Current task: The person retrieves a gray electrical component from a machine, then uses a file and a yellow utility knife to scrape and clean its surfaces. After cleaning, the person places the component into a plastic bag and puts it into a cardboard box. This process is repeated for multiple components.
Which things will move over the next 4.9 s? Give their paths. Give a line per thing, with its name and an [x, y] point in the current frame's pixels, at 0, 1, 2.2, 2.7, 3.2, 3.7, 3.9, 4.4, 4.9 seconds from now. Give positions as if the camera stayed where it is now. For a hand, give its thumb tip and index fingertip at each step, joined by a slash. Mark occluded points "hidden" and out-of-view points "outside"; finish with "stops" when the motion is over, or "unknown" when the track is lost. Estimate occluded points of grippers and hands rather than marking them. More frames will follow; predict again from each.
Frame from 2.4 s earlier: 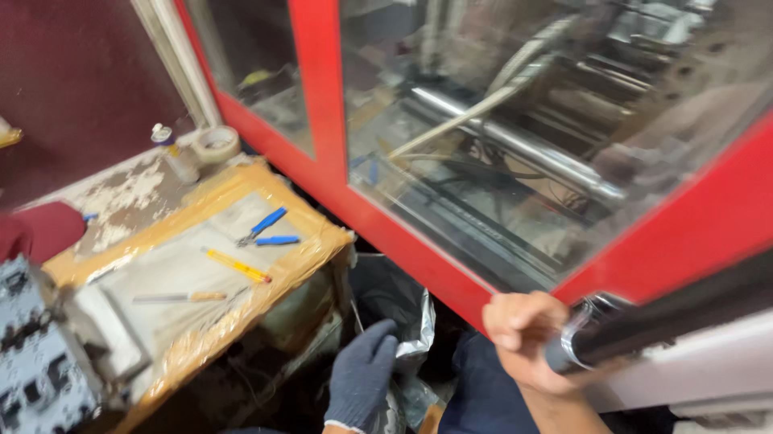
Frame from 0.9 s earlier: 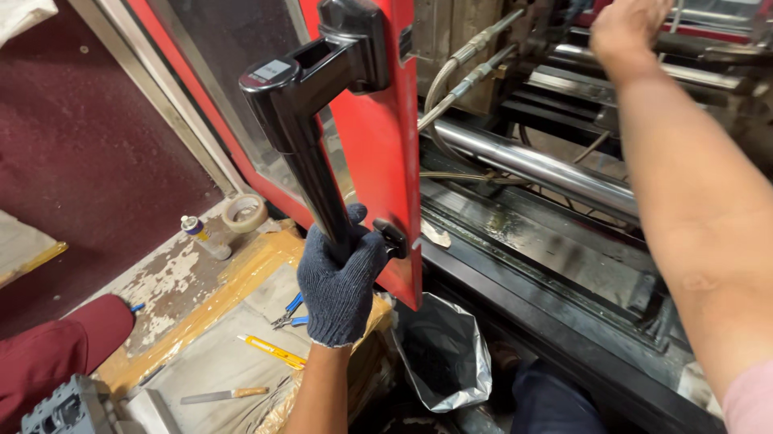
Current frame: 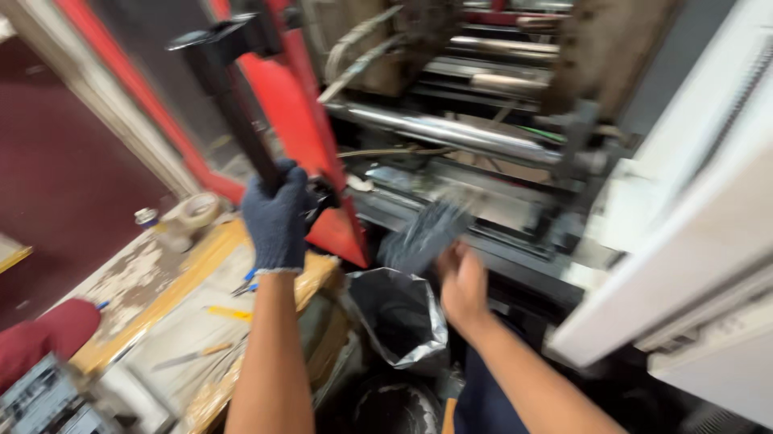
red sliding machine door with window and black handle: [260, 115] [369, 237] stops
gray plastic electrical component: [425, 236] [430, 411] [338, 412] [337, 420] [361, 410] [346, 407] [410, 425] [409, 399] [338, 424]
blue-handled cutting pliers: [245, 285] [245, 285] [271, 288] [397, 433] outside [420, 392] [419, 355] [432, 351] outside
left hand: [297, 170]/[294, 166] [455, 348]/[420, 279] [348, 406]/[327, 384] [311, 420]/[332, 382] outside/[355, 381] [319, 403]/[341, 378] [394, 413]/[412, 398] outside/[411, 397] [321, 431]/[345, 390]
right hand: [444, 254]/[441, 251] [427, 422]/[428, 408] [270, 293]/[274, 276] outside/[393, 423] outside/[410, 417] [424, 403]/[412, 382] [429, 371]/[420, 357] [433, 353]/[426, 355] outside/[393, 422]

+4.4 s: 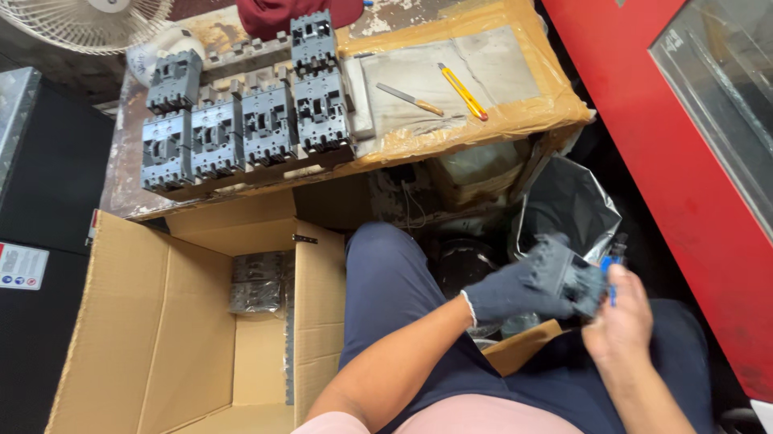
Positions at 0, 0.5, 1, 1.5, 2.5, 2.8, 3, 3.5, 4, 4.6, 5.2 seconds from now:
gray plastic electrical component: [565, 277] [505, 238] [532, 254] [495, 224] [490, 200] [488, 194] [432, 104] [439, 105] [436, 104] [431, 112] [554, 257]
blue-handled cutting pliers: [612, 268] [545, 288] [547, 305] [589, 288] [509, 88] stops
flat metal file with tan handle: [411, 100] [411, 100] [411, 100] [411, 100] [403, 102] [482, 104] [527, 192] [460, 164] [452, 150] [487, 208] [600, 184]
left hand: [568, 309]/[580, 275] [495, 229]/[526, 223] [541, 279]/[539, 222] [496, 211]/[495, 187] [516, 246]/[520, 235] [489, 216]/[489, 205] [443, 119]/[443, 99] [451, 122]/[449, 98] [448, 117]/[446, 92] [436, 121]/[435, 96] [557, 279]/[554, 202]
right hand: [615, 269]/[603, 266] [532, 305]/[550, 275] [537, 314]/[541, 285] [581, 267]/[574, 265] [420, 112]/[416, 97] [495, 135]/[490, 123] [531, 199]/[520, 203] [467, 176]/[460, 188] [456, 163]/[451, 176] [493, 221]/[486, 230] [598, 199]/[586, 209]

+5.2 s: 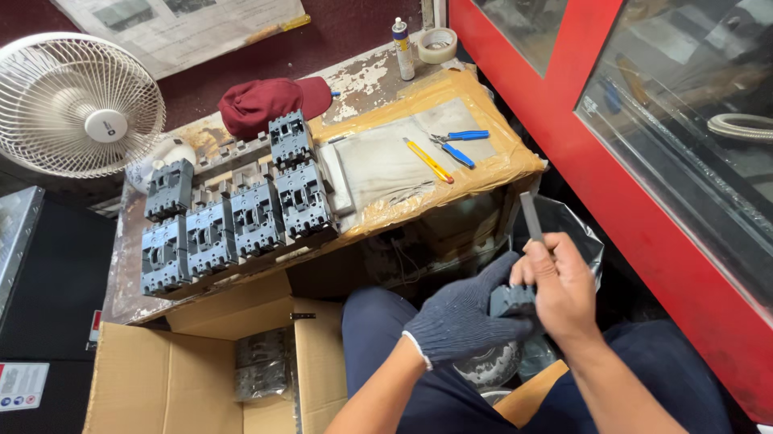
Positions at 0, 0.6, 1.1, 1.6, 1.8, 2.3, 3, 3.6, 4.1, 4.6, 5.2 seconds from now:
gray plastic electrical component: [513, 301] [396, 172] [394, 168] [394, 171] [394, 173] [394, 167] [456, 254] [477, 285] [468, 269] [487, 280] [484, 292]
flat metal file with tan handle: [535, 231] [436, 227] [412, 195] [414, 199] [439, 237] [412, 191] [543, 219] [398, 171] stops
yellow utility knife: [429, 160] [429, 160] [429, 160] [429, 160] [429, 160] [429, 160] [429, 160] [429, 160] [492, 217] [511, 319] [499, 334]
left hand: [517, 324]/[504, 250] [405, 185]/[400, 159] [403, 178]/[397, 156] [404, 182]/[395, 152] [407, 180]/[397, 150] [403, 181]/[397, 149] [464, 270]/[452, 245] [484, 294]/[474, 286] [483, 260]/[484, 262] [485, 276]/[495, 260] [491, 287]/[493, 272]
right hand: [541, 242]/[533, 251] [446, 239]/[445, 254] [407, 202]/[408, 214] [414, 209]/[415, 223] [445, 248]/[444, 262] [407, 196]/[410, 211] [503, 237]/[494, 226] [415, 165]/[419, 148] [487, 232]/[485, 230] [508, 327]/[512, 320] [503, 346]/[500, 352]

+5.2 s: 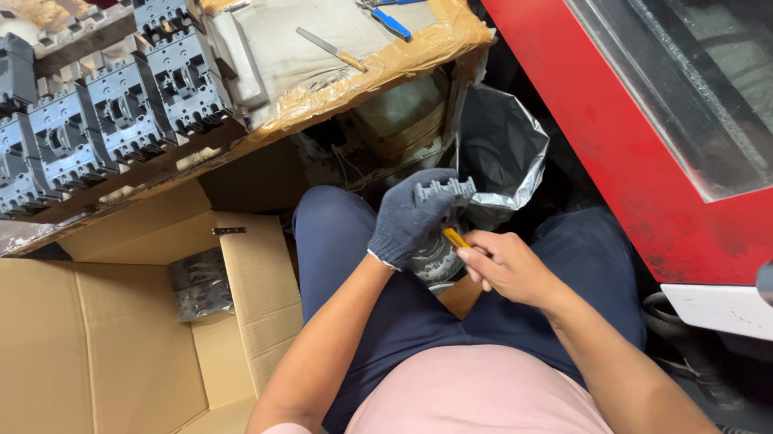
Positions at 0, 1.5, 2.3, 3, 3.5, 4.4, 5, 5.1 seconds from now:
gray plastic electrical component: [443, 199] [420, 203] [437, 210] [415, 202] [419, 202] [406, 194] stops
yellow utility knife: [459, 241] [456, 246] [452, 236] [449, 249] [436, 248] [433, 258] [427, 253] [427, 254]
left hand: [451, 193]/[453, 176] [383, 180]/[425, 159] [417, 206]/[440, 180] [381, 175]/[419, 162] [386, 177]/[424, 166] [371, 174]/[405, 159] stops
right hand: [463, 253]/[460, 260] [460, 259]/[467, 256] [455, 250]/[470, 255] [451, 256]/[452, 250] [438, 255]/[444, 252] [429, 267]/[431, 255] stops

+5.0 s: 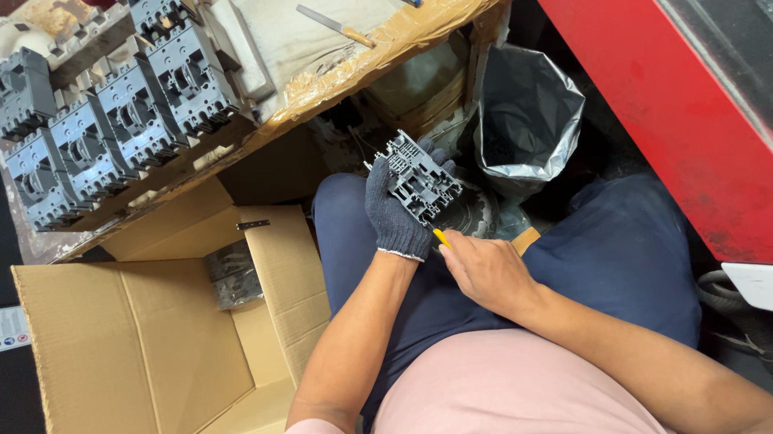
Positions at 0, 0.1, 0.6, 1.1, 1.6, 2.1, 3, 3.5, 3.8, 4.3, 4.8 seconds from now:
yellow utility knife: [443, 239] [443, 239] [462, 214] [469, 202] [472, 201] [470, 202] [479, 210] [453, 224] [451, 221] [449, 221] [466, 201]
left hand: [380, 161]/[411, 144] [380, 162]/[412, 144] [376, 164]/[409, 144] [375, 162]/[406, 143] [375, 162]/[407, 144] [375, 163]/[405, 146] [370, 165]/[403, 148] [388, 158]/[398, 160] [389, 156]/[394, 161] [391, 157]/[393, 162] [399, 159]/[397, 157]
right hand: [444, 252]/[448, 237] [444, 252]/[448, 238] [467, 228]/[468, 211] [472, 212]/[473, 192] [474, 213]/[475, 192] [473, 213]/[473, 194] [477, 217]/[472, 205] [454, 236]/[455, 214] [453, 234]/[455, 210] [452, 235]/[453, 211] [467, 214]/[470, 195]

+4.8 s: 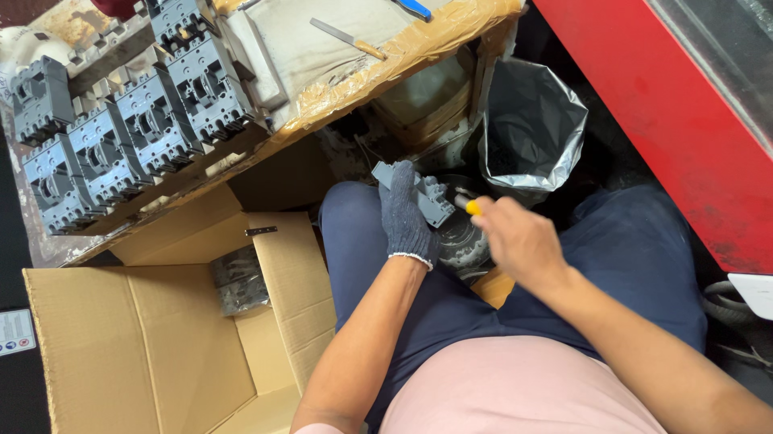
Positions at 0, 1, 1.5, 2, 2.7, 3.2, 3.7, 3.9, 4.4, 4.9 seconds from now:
gray plastic electrical component: [415, 194] [497, 261] [448, 205] [469, 201] [459, 214] [473, 212] [461, 217] [458, 214] [449, 207] [444, 203]
yellow utility knife: [473, 209] [547, 199] [495, 234] [483, 223] [482, 246] [485, 233] [487, 265] [488, 272] [481, 251] [462, 276]
left hand: [406, 168]/[405, 166] [485, 224]/[519, 228] [409, 185]/[447, 146] [454, 212]/[464, 158] [429, 206]/[462, 156] [460, 217]/[477, 159] [428, 206]/[461, 156] [423, 199]/[457, 156] [415, 173]/[444, 151] [409, 172]/[432, 150]
right hand: [475, 222]/[478, 203] [519, 218]/[513, 195] [505, 252]/[496, 230] [485, 239]/[503, 247] [489, 264]/[503, 263] [487, 250]/[504, 257] [493, 277]/[495, 272] [499, 283]/[491, 272] [486, 261]/[487, 249] [473, 284]/[466, 275]

